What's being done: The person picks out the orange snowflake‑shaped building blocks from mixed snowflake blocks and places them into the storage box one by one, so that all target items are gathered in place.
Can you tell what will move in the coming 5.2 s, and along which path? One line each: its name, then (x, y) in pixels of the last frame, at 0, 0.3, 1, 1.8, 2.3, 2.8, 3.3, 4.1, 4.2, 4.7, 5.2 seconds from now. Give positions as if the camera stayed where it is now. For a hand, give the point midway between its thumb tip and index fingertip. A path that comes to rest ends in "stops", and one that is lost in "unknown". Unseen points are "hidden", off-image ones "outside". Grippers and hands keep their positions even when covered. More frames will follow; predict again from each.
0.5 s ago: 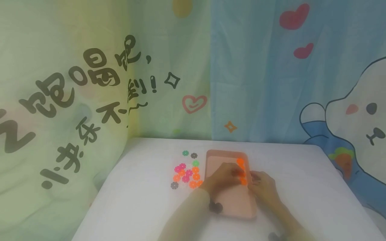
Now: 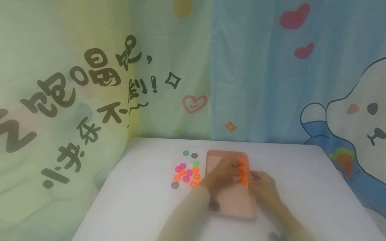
orange snowflake block: (182, 173) (182, 173) (182, 173) (182, 173) (182, 173) (182, 173) (182, 172) (183, 171) (185, 170) (188, 166) (191, 165)

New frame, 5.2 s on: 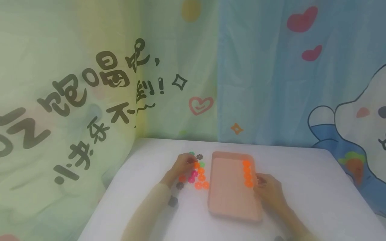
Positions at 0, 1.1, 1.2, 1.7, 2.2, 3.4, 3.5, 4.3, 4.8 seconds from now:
orange snowflake block: (196, 165) (199, 168) (199, 168) (199, 167) (204, 161) (228, 171) (230, 172) (247, 181) (248, 190)
left hand: (201, 161) (204, 165) (205, 165) (205, 164) (210, 159) (233, 168) (235, 169) (250, 180) (252, 186)

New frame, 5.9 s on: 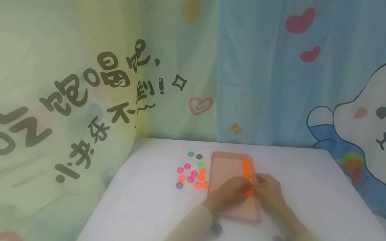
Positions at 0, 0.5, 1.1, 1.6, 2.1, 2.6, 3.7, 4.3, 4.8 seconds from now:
orange snowflake block: (201, 171) (201, 171) (201, 171) (201, 171) (201, 171) (201, 171) (205, 170) (206, 165) (211, 162)

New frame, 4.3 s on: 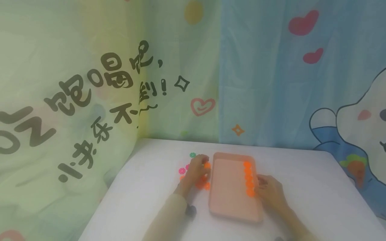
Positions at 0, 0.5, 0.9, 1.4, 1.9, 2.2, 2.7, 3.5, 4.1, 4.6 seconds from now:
orange snowflake block: (207, 166) (213, 163) (219, 167) (230, 173) (241, 183) (245, 188) (248, 195) (247, 199) (250, 200) (252, 201)
left hand: (213, 161) (219, 161) (225, 163) (235, 170) (245, 180) (250, 186) (252, 191) (251, 193) (253, 194) (255, 195)

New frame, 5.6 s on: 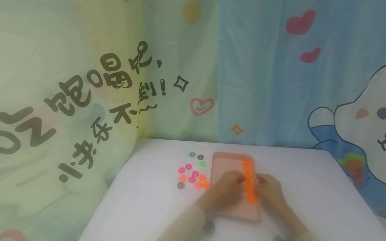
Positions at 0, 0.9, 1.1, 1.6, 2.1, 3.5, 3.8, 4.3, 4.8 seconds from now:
orange snowflake block: (202, 178) (202, 178) (202, 178) (202, 178) (203, 178) (206, 171) (211, 175) (219, 181) (232, 191)
left hand: (247, 182) (218, 168) (211, 169) (208, 173) (208, 176) (212, 171) (217, 174) (224, 179) (236, 189)

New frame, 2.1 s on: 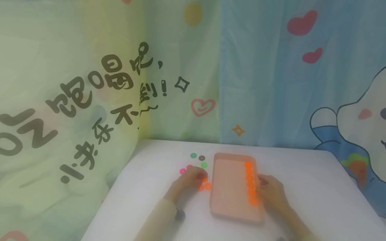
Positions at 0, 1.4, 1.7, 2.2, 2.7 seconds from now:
orange snowflake block: (204, 179) (207, 172) (212, 176) (221, 182) (233, 192)
left hand: (209, 177) (213, 172) (218, 175) (226, 180) (238, 190)

